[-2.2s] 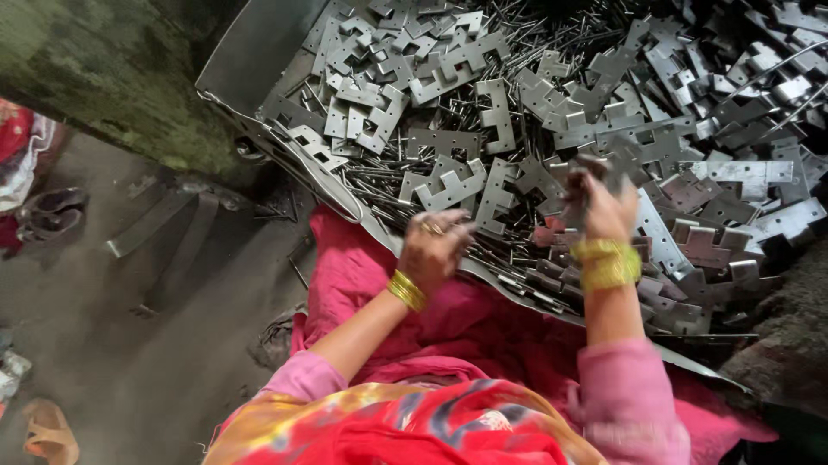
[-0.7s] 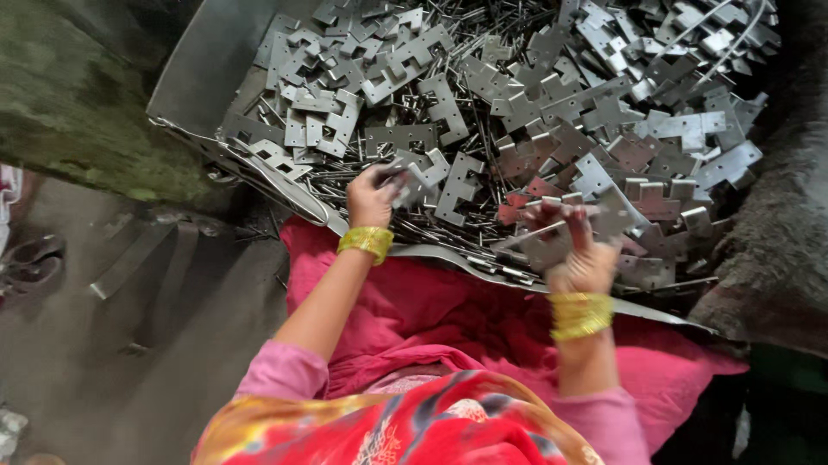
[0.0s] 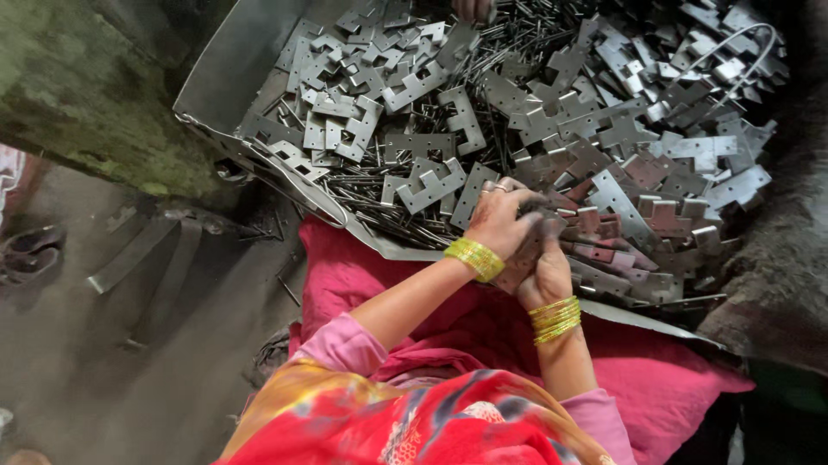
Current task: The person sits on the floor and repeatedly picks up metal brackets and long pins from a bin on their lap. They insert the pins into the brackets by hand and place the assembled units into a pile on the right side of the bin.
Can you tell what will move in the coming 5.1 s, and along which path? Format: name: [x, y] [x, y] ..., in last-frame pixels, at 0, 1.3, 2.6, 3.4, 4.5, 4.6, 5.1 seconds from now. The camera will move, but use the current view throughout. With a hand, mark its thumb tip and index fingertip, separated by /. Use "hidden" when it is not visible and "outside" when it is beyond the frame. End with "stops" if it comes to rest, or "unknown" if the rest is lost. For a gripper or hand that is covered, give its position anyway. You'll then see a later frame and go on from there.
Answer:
steel hinge bracket with bent tabs: [528, 252] outside hidden hidden hidden hidden hidden
flat notched steel hinge plate: [520, 258] outside hidden hidden hidden hidden hidden
steel hinge bracket with bent tabs: hidden hidden [532, 174] [564, 256] [787, 206] outside hidden
flat notched steel hinge plate: [474, 194] [474, 194] [474, 194] [511, 169] [771, 206] outside hidden
left hand: [538, 216]/[542, 200] [422, 191]/[426, 166] [459, 213]/[458, 194] [516, 174]/[509, 168] [478, 192]/[471, 179] [481, 196]/[476, 183] [502, 223]/[517, 214]
right hand: [551, 223]/[525, 209] outside [511, 183]/[518, 186] [575, 231]/[567, 221] [766, 232]/[801, 229] outside [583, 226]/[520, 225]

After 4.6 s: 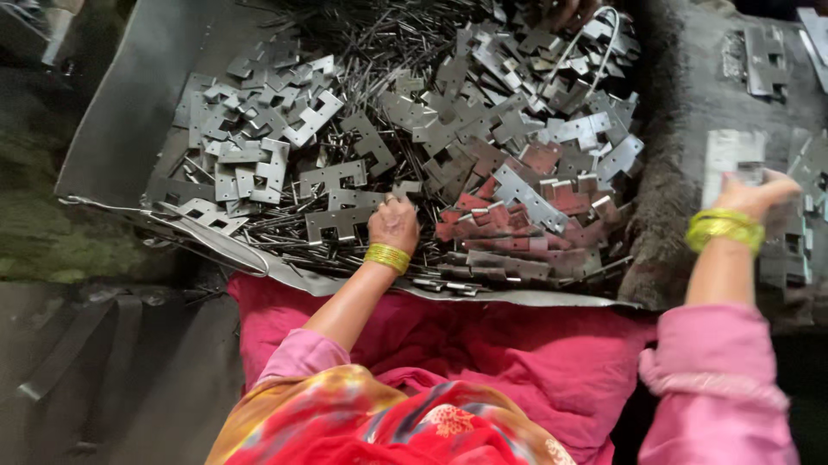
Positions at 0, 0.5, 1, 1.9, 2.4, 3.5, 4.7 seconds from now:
flat notched steel hinge plate: hidden [446, 239] [392, 246] hidden hidden hidden hidden
steel hinge bracket with bent tabs: hidden hidden hidden hidden hidden [425, 182] [461, 271]
left hand: [405, 214]/[397, 203] [415, 242]/[426, 231] [382, 248]/[382, 244] [314, 244]/[323, 234] [283, 247]/[288, 236] [355, 247]/[357, 242] [398, 235]/[394, 227]
right hand: [723, 180]/[764, 175] [494, 225]/[438, 237] [412, 246]/[400, 234] [362, 297]/[362, 287] [358, 279]/[361, 259] [435, 185]/[441, 186] [456, 256]/[452, 245]

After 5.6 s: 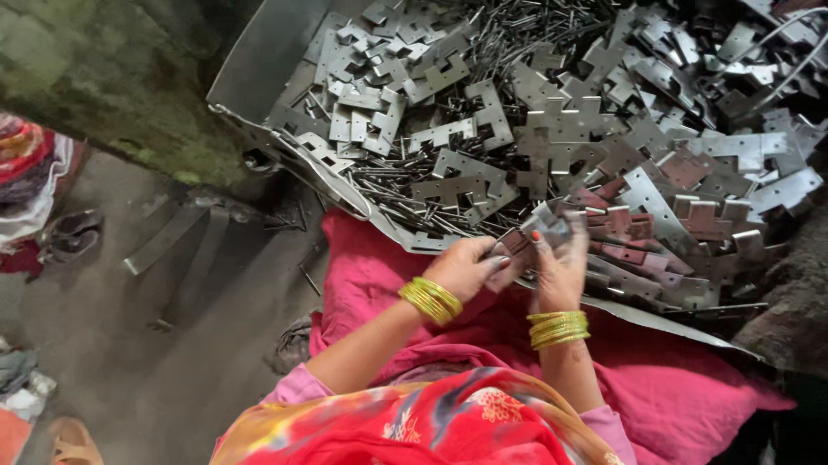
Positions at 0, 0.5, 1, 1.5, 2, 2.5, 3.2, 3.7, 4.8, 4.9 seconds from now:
steel hinge bracket with bent tabs: [533, 242] [658, 263] outside hidden hidden hidden hidden hidden hidden hidden
steel hinge bracket with bent tabs: hidden hidden hidden [588, 217] [521, 154] [586, 133] [531, 231] [535, 239] outside outside
flat notched steel hinge plate: hidden hidden hidden [491, 200] [491, 200] [491, 200] [452, 187] [521, 254] outside outside
left hand: [507, 261]/[506, 265] [480, 177]/[493, 154] [407, 185]/[415, 165] [483, 232]/[476, 221] [441, 215]/[446, 203] [460, 211]/[457, 199] [446, 190]/[437, 180] [515, 256]/[503, 238] [464, 175]/[468, 176] [442, 177]/[447, 161]
right hand: [540, 232]/[564, 209] [675, 278]/[685, 272] outside [571, 201]/[570, 179] [510, 154]/[515, 155] [582, 141]/[585, 133] [528, 217]/[524, 204] [533, 226]/[525, 217] outside outside

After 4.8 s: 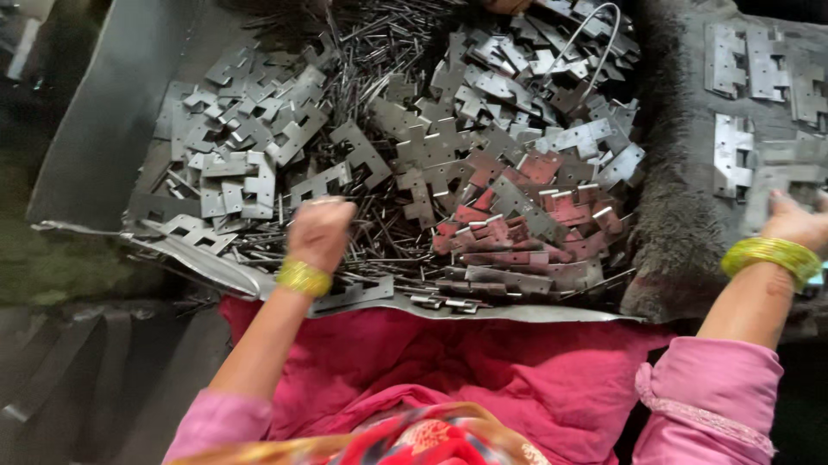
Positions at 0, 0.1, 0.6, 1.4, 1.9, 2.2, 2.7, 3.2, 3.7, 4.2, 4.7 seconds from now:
steel hinge bracket with bent tabs: [789, 174] [817, 198] hidden hidden hidden hidden hidden hidden hidden hidden hidden
flat notched steel hinge plate: [770, 181] [800, 202] hidden hidden hidden hidden hidden hidden hidden hidden hidden
steel hinge bracket with bent tabs: hidden hidden hidden [413, 183] [408, 170] [533, 234] [447, 258] [441, 261] [438, 277] [638, 189] [786, 109]
flat notched steel hinge plate: hidden hidden hidden hidden hidden hidden [362, 216] [433, 277] [429, 282] [628, 190] hidden
long steel pin: hidden hidden hidden hidden hidden [516, 238] [436, 273] hidden hidden hidden hidden
left hand: [340, 219]/[344, 219] [315, 230]/[315, 214] [316, 256]/[312, 248] [316, 252]/[308, 241] [328, 252]/[326, 242] [418, 207]/[411, 199] [365, 232]/[360, 222] [418, 287]/[416, 273] [413, 281]/[422, 264] [391, 245]/[385, 226] [381, 259]/[386, 241]
right hand: [767, 196]/[816, 191] [795, 210]/outside [794, 140]/outside [412, 202]/[401, 174] [397, 171]/[397, 172] [539, 210]/[520, 202] [438, 248]/[436, 230] [437, 248]/[430, 242] [465, 265]/[483, 221] [636, 211]/[650, 206] [766, 135]/[782, 118]

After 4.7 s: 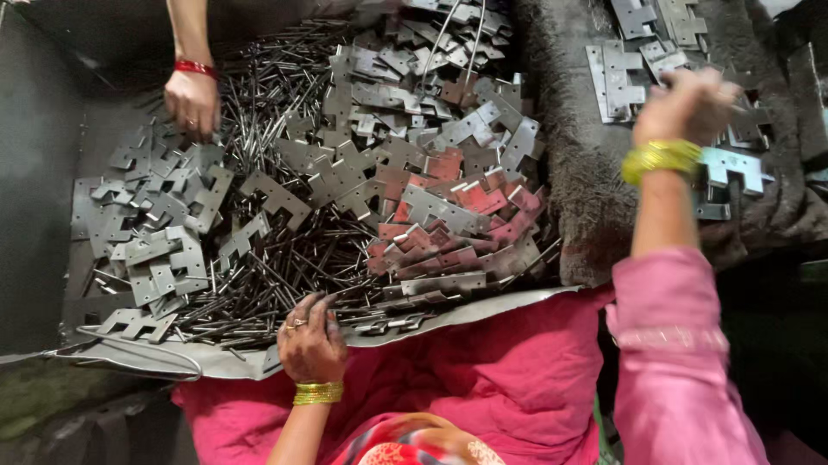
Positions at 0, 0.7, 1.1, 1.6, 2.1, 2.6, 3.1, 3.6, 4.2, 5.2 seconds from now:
steel hinge bracket with bent tabs: [732, 168] [578, 228] [500, 258] [396, 292] [598, 176] [682, 101] hidden hidden hidden hidden
left hand: [329, 313]/[330, 294] [352, 297]/[348, 285] [485, 281]/[491, 267] [361, 293]/[351, 272] [576, 150]/[577, 140] [674, 160]/[663, 143] [660, 148]/[636, 130] [599, 113]/[585, 112] [333, 294]/[329, 273] [237, 307]/[223, 290]
right hand: [663, 99]/[671, 80] [734, 193]/[769, 192] [555, 240]/[562, 248] [684, 169]/[689, 178] [687, 188]/[720, 174] [726, 210]/[722, 193] [665, 188]/[689, 169] [679, 191]/[692, 177] unknown

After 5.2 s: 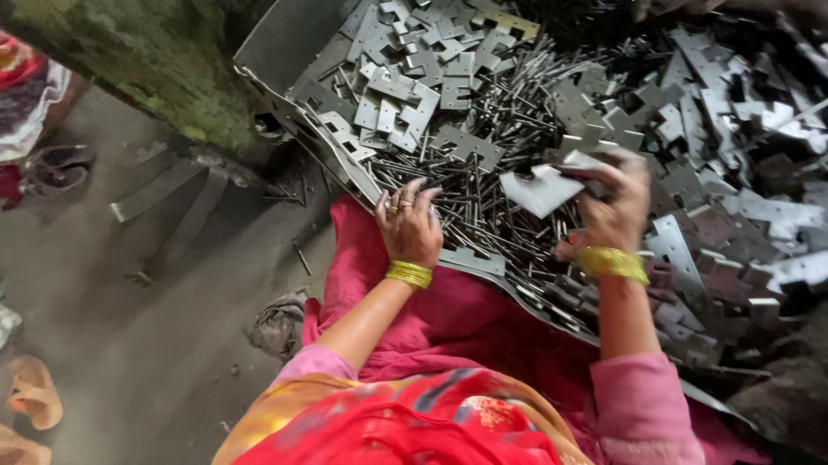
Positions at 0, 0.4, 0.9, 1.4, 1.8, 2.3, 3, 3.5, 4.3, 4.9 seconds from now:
steel hinge bracket with bent tabs: [546, 189] [544, 284] [562, 241] [577, 205] [613, 316] [565, 294] [591, 281] [543, 278] outside hidden
flat notched steel hinge plate: hidden hidden hidden hidden [582, 117] [477, 202] [577, 285] [529, 289] outside hidden
long steel pin: hidden hidden hidden hidden [595, 323] [549, 300] hidden hidden hidden hidden
left hand: [432, 209]/[435, 188] [514, 291]/[520, 283] [451, 224]/[445, 218] [541, 140]/[543, 135] [566, 146]/[564, 146] [472, 220]/[474, 209] [604, 255]/[601, 245] [522, 296]/[519, 286] [475, 156]/[470, 156] [538, 317]/[559, 305]
right hand: [581, 189]/[576, 172] [563, 274]/[560, 251] [524, 197]/[523, 180] [554, 210]/[556, 206] [619, 301]/[610, 286] [566, 282]/[564, 264] [627, 275]/[592, 254] [556, 271]/[576, 248] outside [633, 276]/[626, 250]

